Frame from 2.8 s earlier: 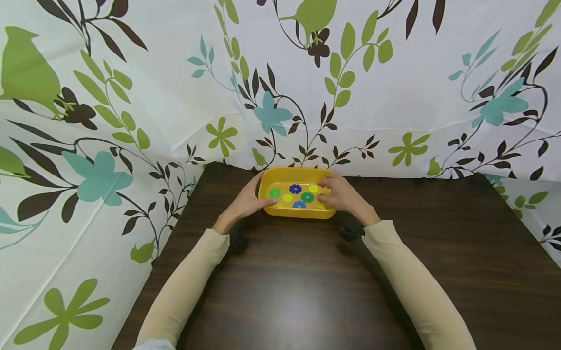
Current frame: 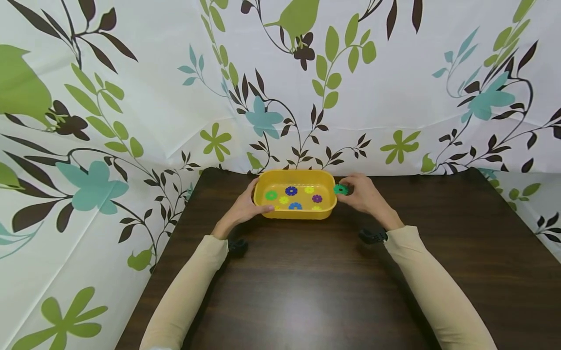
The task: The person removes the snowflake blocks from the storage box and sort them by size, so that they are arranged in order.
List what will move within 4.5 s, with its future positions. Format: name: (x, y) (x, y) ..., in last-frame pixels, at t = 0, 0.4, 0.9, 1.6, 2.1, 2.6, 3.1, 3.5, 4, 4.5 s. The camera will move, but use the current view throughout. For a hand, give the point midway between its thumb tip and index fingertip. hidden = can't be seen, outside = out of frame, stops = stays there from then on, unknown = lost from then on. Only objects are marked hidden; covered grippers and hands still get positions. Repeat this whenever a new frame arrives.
dark green snowflake block: (341, 190) (343, 191) (343, 196) (342, 202) stops
right hand: (338, 192) (341, 192) (341, 198) (338, 203) (339, 188) (313, 186) (294, 205) stops

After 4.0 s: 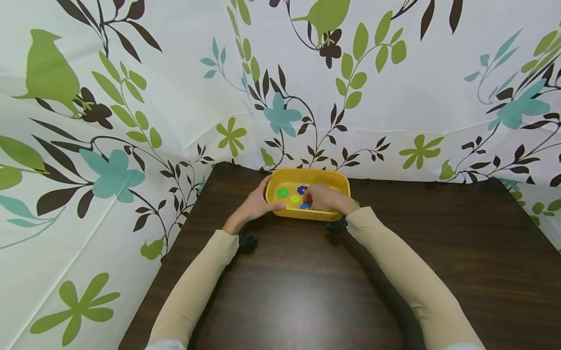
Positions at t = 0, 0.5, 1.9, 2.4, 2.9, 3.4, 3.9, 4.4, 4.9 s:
light blue snowflake block: (305, 206) (309, 203) (364, 196) (370, 203) stops
right hand: (304, 209) (307, 207) (364, 198) (371, 205) (369, 207) (369, 204) (347, 183) (314, 187) (304, 194)

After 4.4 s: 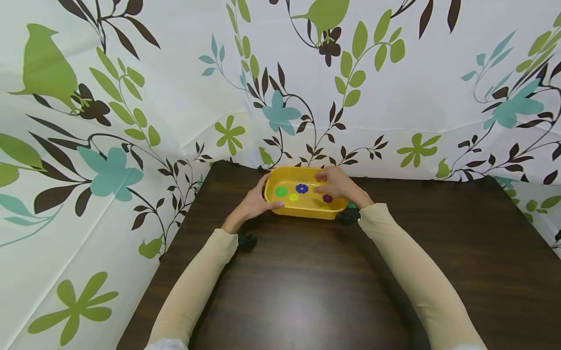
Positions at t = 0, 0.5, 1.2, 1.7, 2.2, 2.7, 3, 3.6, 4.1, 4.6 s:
dark blue snowflake block: (302, 189) (302, 189) (301, 188) (302, 191) (304, 189) (312, 187) (319, 187) (338, 188) (363, 191) (378, 199)
right hand: (312, 185) (302, 193) (298, 190) (303, 196) (305, 196) (309, 190) (315, 190) (336, 190) (362, 192) (378, 200)

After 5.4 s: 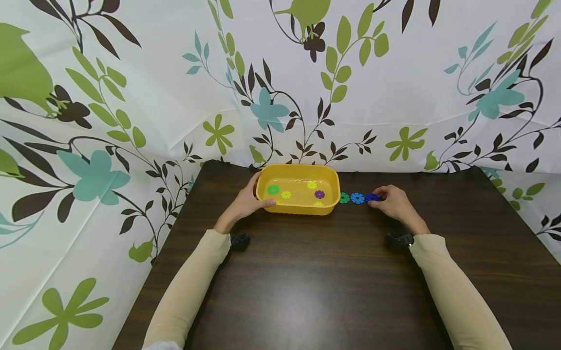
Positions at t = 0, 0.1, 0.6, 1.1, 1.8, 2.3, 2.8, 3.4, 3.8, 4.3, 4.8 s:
light green snowflake block: (273, 190) (273, 190) (273, 190) (273, 190) (273, 190) (273, 190) (272, 188) (270, 189) (273, 186) (283, 183) (302, 183)
right hand: (372, 200) (372, 200) (362, 187) (317, 182) (274, 189) (270, 195) (270, 195) (272, 195) (274, 192) (280, 188) (301, 185)

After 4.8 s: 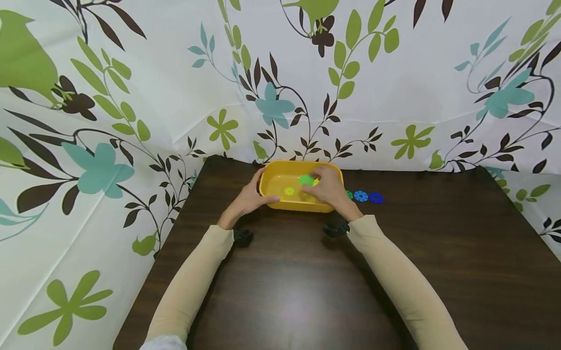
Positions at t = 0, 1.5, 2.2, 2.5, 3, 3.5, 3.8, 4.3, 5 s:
light green snowflake block: (306, 180) (389, 192) (392, 197) stops
right hand: (305, 182) (391, 193) (394, 197) (394, 198) (385, 187) (325, 183) (299, 186) (281, 196) (278, 198)

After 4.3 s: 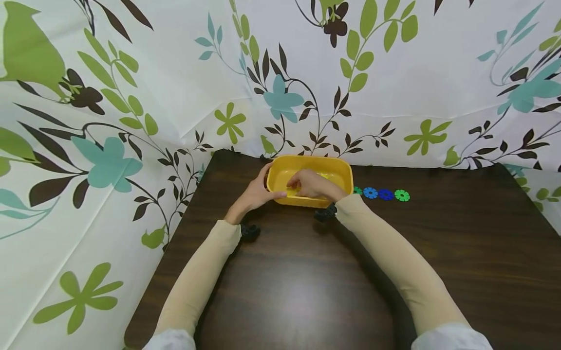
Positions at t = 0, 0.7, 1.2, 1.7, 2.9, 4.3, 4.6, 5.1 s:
golden yellow snowflake block: hidden hidden hidden (290, 191) (339, 178) (420, 194) stops
right hand: (289, 192) (286, 194) (284, 194) (289, 192) (340, 181) (423, 195) stops

